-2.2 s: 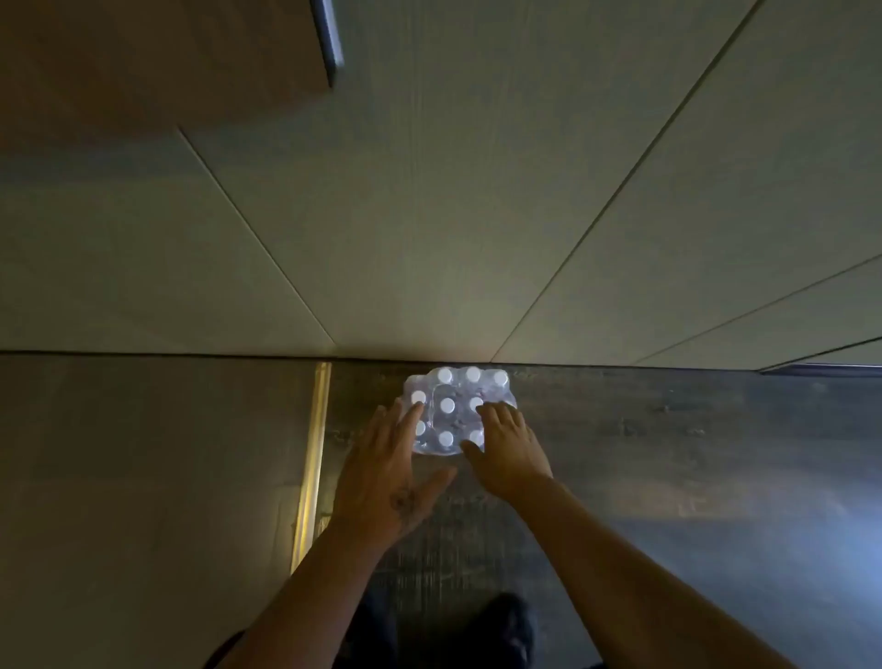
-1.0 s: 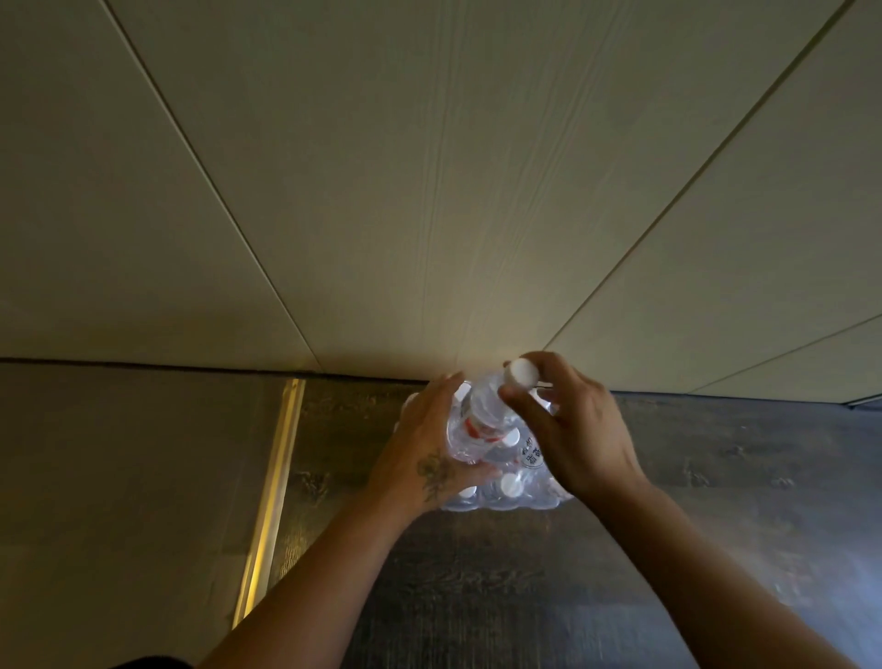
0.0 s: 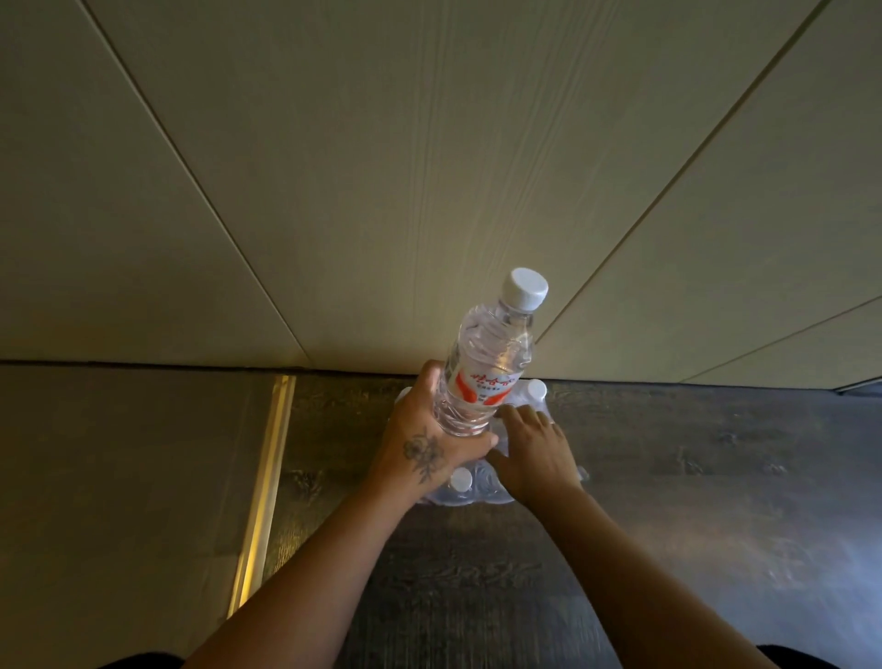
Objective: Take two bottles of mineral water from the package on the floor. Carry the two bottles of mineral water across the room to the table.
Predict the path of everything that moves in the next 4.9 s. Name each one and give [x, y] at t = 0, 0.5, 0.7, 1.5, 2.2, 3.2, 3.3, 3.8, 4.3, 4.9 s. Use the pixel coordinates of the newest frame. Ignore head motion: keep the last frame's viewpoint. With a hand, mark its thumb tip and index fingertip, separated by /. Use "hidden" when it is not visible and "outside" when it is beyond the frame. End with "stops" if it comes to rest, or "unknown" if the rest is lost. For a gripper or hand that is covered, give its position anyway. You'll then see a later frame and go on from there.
clear water bottle with red and white label: [487, 361] [473, 353] [464, 347] [448, 339] [470, 350] hidden hidden hidden hidden hidden
clear water bottle with red and white label: [509, 424] [513, 418] [516, 397] [545, 353] [559, 349] hidden hidden hidden hidden hidden
left hand: [499, 434]/[466, 375] [498, 427]/[463, 372] [498, 441]/[463, 376] [482, 446]/[480, 410] [498, 456]/[493, 403] unknown
right hand: [481, 444]/[493, 408] [511, 423]/[506, 394] [534, 387]/[524, 350] [555, 310]/[572, 276] [506, 420]/[532, 349] unknown

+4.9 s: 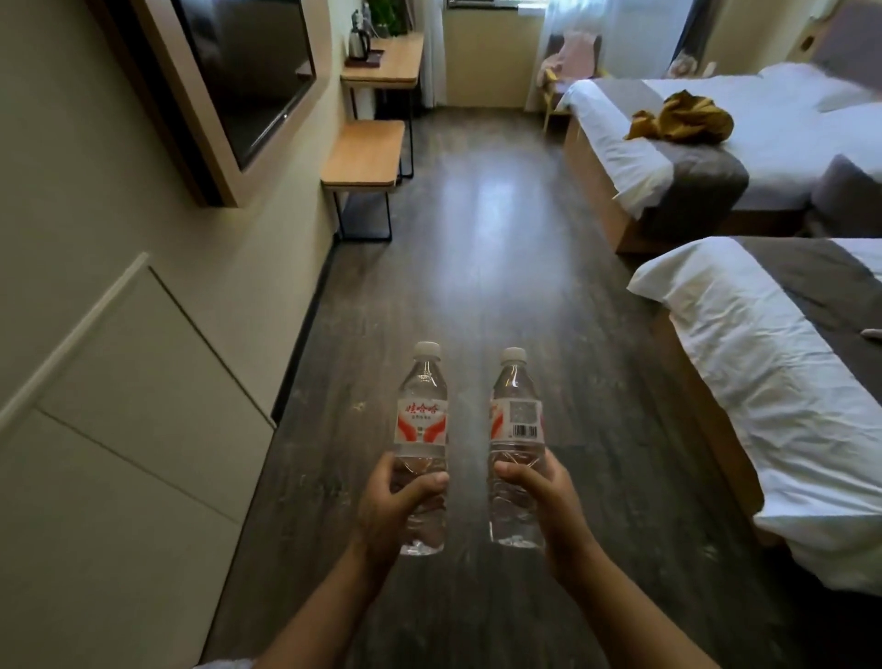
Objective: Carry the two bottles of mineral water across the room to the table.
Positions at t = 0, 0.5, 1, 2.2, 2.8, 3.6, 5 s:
clear water bottle with red and white label: [422, 447] [444, 377] [414, 318] [430, 149] [433, 114] [452, 74] [461, 39]
clear water bottle with red and white label: [515, 447] [526, 389] [488, 336] [469, 157] [464, 118] [478, 83] [483, 43]
left hand: [449, 481]/[431, 456] [466, 394]/[452, 390] [427, 328]/[422, 332] [439, 146]/[435, 164] [441, 112]/[437, 126] [459, 69]/[454, 85] [466, 35]/[462, 49]
right hand: [493, 470]/[497, 443] [506, 399]/[512, 388] [469, 341]/[479, 336] [458, 156]/[463, 166] [456, 116]/[459, 125] [472, 81]/[474, 91] [478, 40]/[478, 49]

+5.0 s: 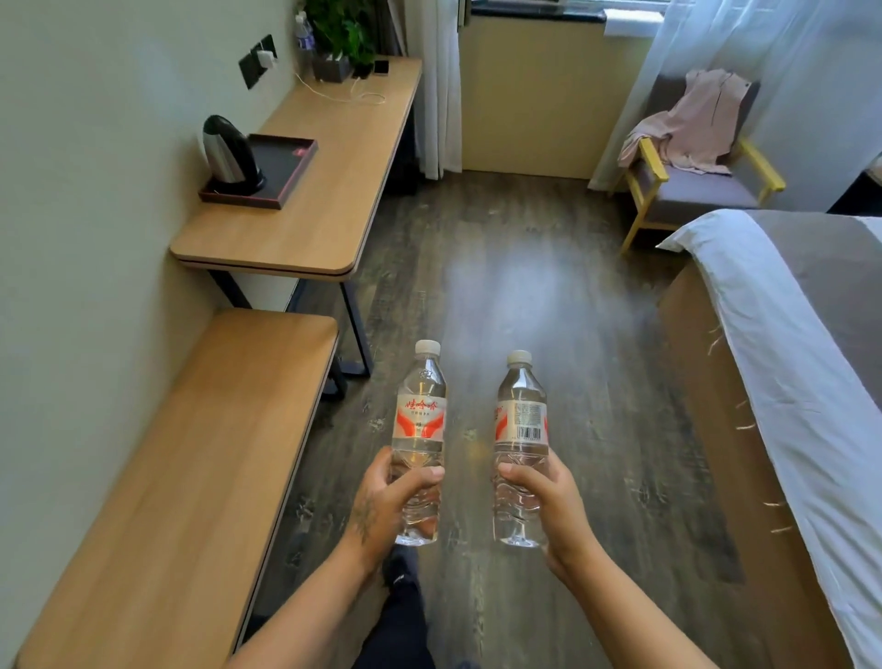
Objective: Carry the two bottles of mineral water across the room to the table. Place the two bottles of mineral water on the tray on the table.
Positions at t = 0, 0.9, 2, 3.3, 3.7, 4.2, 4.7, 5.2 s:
clear water bottle with red and white label: [419, 441] [428, 209] [442, 95] [463, 45] [438, 38] [370, 48] [319, 73] [308, 80]
clear water bottle with red and white label: [521, 447] [494, 231] [486, 113] [495, 54] [472, 45] [403, 46] [342, 61] [320, 70]
left hand: [440, 475]/[427, 456] [437, 218]/[435, 225] [448, 95]/[445, 109] [471, 44]/[467, 57] [446, 40]/[444, 47] [383, 44]/[377, 62] [336, 65]/[331, 86] [323, 69]/[320, 92]
right hand: [499, 473]/[500, 441] [478, 235]/[485, 239] [475, 112]/[479, 122] [487, 50]/[489, 65] [464, 41]/[466, 56] [401, 44]/[400, 57] [348, 61]/[342, 74] [330, 70]/[322, 81]

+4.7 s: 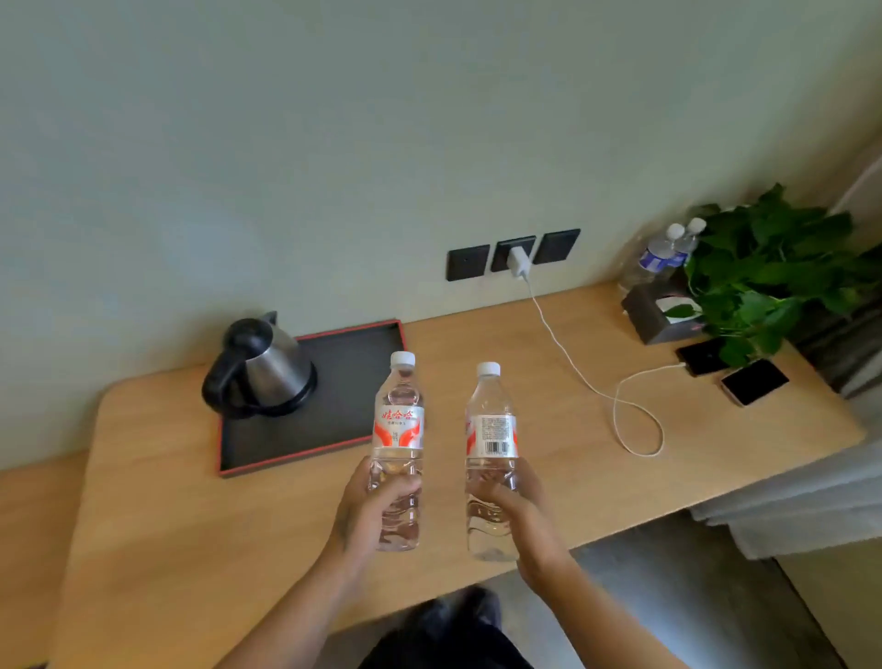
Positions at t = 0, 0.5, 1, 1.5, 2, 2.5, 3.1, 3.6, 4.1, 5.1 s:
clear water bottle with red and white label: [398, 448] [344, 451] [328, 435] [331, 358] [355, 306] [360, 321] [357, 329] [348, 320] stops
clear water bottle with red and white label: [492, 459] [432, 430] [398, 415] [389, 351] [390, 292] [397, 317] [388, 319] [380, 311] stops
left hand: [419, 488]/[410, 475] [375, 473]/[364, 471] [343, 454]/[342, 448] [338, 371]/[330, 361] [363, 335]/[341, 310] [378, 339]/[356, 297] [373, 340]/[350, 313] [343, 305]/[339, 289] [344, 309]/[339, 295] [351, 308]/[347, 290]
right hand: [471, 493]/[478, 464] [423, 464]/[422, 440] [384, 445]/[386, 423] [374, 380]/[381, 352] [376, 325]/[375, 292] [386, 344]/[386, 312] [382, 335]/[381, 296] [370, 294]/[378, 283] [362, 306]/[385, 290] [376, 321]/[381, 291]

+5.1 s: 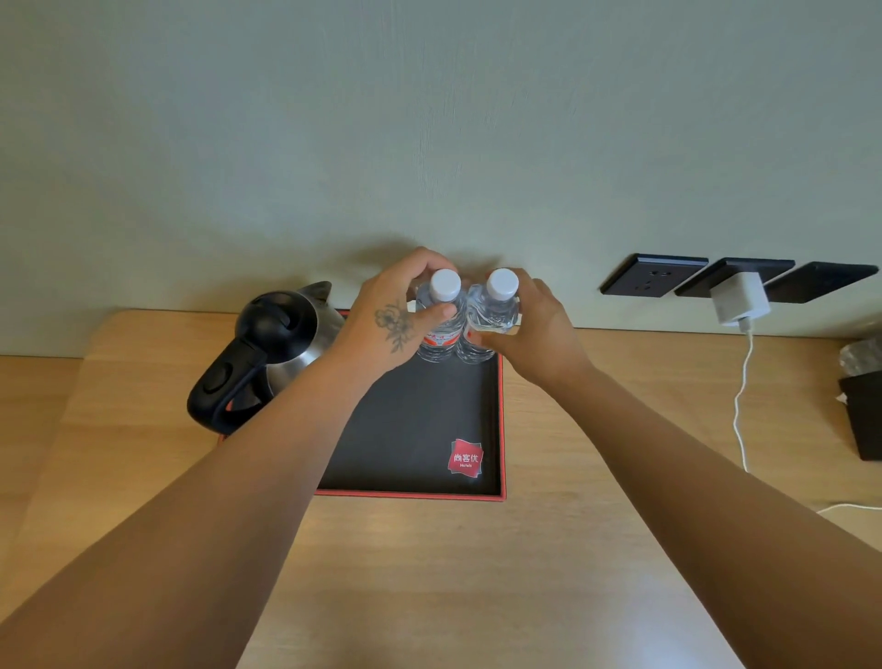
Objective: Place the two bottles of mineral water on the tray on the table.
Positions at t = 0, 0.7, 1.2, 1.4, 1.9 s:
left hand: [445, 312]/[447, 283] [437, 331]/[415, 286] [374, 583]/[299, 386] unknown
right hand: [476, 336]/[494, 286] [506, 335]/[536, 275] [498, 590]/[578, 362] unknown

